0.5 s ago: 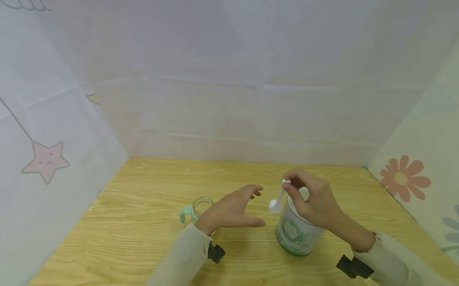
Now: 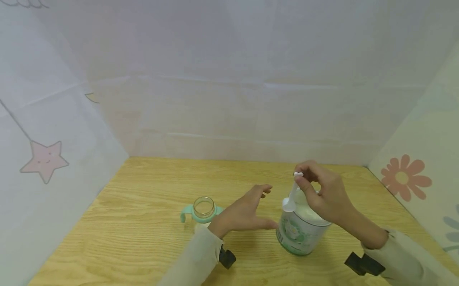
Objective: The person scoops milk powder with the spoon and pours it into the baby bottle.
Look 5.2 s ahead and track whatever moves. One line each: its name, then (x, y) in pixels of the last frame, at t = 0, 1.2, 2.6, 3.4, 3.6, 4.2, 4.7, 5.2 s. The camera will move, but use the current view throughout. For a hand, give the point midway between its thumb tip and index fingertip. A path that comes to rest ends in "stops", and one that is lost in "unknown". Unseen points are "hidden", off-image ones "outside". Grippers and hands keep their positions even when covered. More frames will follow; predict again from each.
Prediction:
white plastic measuring spoon: (292, 195) (312, 198) (302, 201) (300, 203) (301, 206) (300, 207) (303, 207) (307, 204)
left hand: (281, 205) (297, 209) (303, 210) stops
right hand: (300, 176) (322, 182) (313, 198) (307, 204) (306, 205) (307, 206) (309, 203) (316, 193)

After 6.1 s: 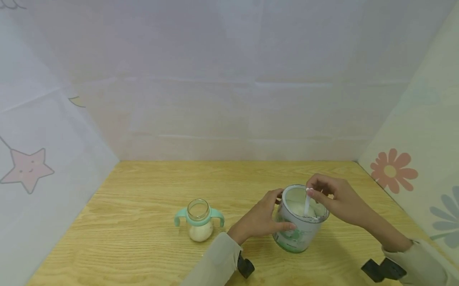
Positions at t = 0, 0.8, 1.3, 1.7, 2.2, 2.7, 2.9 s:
white plastic measuring spoon: (307, 205) (310, 204) (311, 202) (312, 194) (313, 190) (313, 184) (313, 182)
right hand: (313, 194) (317, 192) (319, 184) (322, 176) (321, 168) (320, 163) (319, 162)

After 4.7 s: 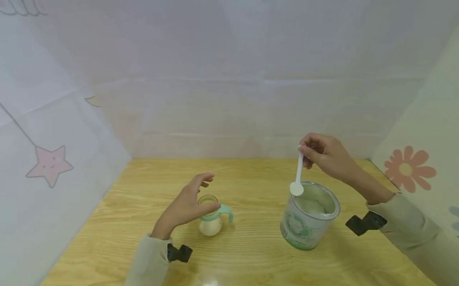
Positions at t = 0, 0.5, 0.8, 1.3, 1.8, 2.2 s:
white plastic measuring spoon: (298, 174) (292, 172) (286, 172) (274, 172) (266, 172) (260, 173)
left hand: (222, 190) (215, 193) (211, 197) (210, 199) (212, 202) (215, 205)
right hand: (304, 151) (297, 149) (291, 148) (279, 149) (271, 149) (264, 150)

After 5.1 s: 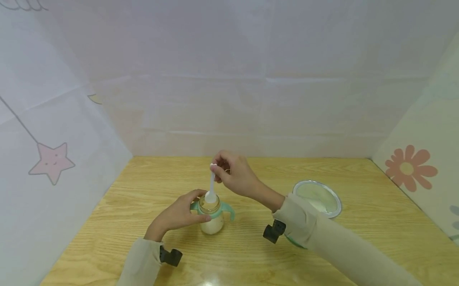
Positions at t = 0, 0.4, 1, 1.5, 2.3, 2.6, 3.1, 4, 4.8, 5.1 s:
white plastic measuring spoon: (212, 186) (211, 191) (213, 194) (215, 198) (215, 201) (216, 203) (216, 205) (216, 208) (222, 201) (228, 199)
right hand: (215, 170) (217, 179) (222, 190) (225, 200) (227, 210) (229, 214) (229, 220) (230, 222) (235, 210) (240, 205)

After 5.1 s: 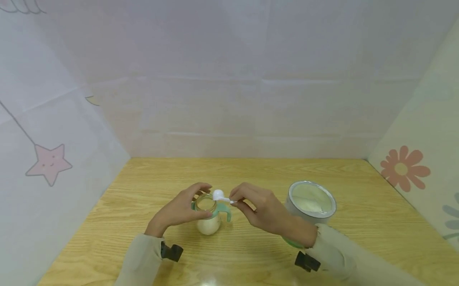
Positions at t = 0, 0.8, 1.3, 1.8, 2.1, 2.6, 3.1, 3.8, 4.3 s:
white plastic measuring spoon: (224, 199) (236, 194) (247, 191) (257, 187) (263, 187) (276, 180) (294, 179) (311, 180) (315, 185)
left hand: (217, 200) (226, 197) (232, 197) (241, 196) (247, 196) (253, 196) (263, 197) (278, 199) (289, 201)
right hand: (235, 205) (249, 196) (259, 191) (268, 184) (275, 182) (289, 175) (309, 170) (322, 170) (323, 177)

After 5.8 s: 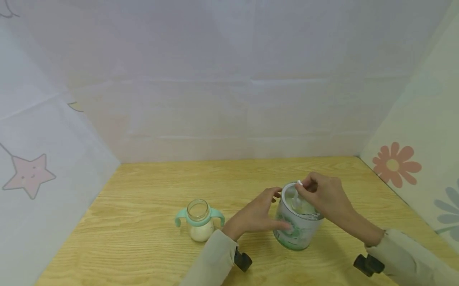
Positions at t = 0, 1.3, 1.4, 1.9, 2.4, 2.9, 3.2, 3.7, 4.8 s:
white plastic measuring spoon: (296, 195) (293, 197) (292, 198) (292, 202) (295, 203) (301, 202) (306, 202) (309, 202) (313, 197)
right hand: (306, 190) (298, 196) (298, 197) (297, 203) (302, 203) (308, 198) (312, 196) (315, 193) (322, 179)

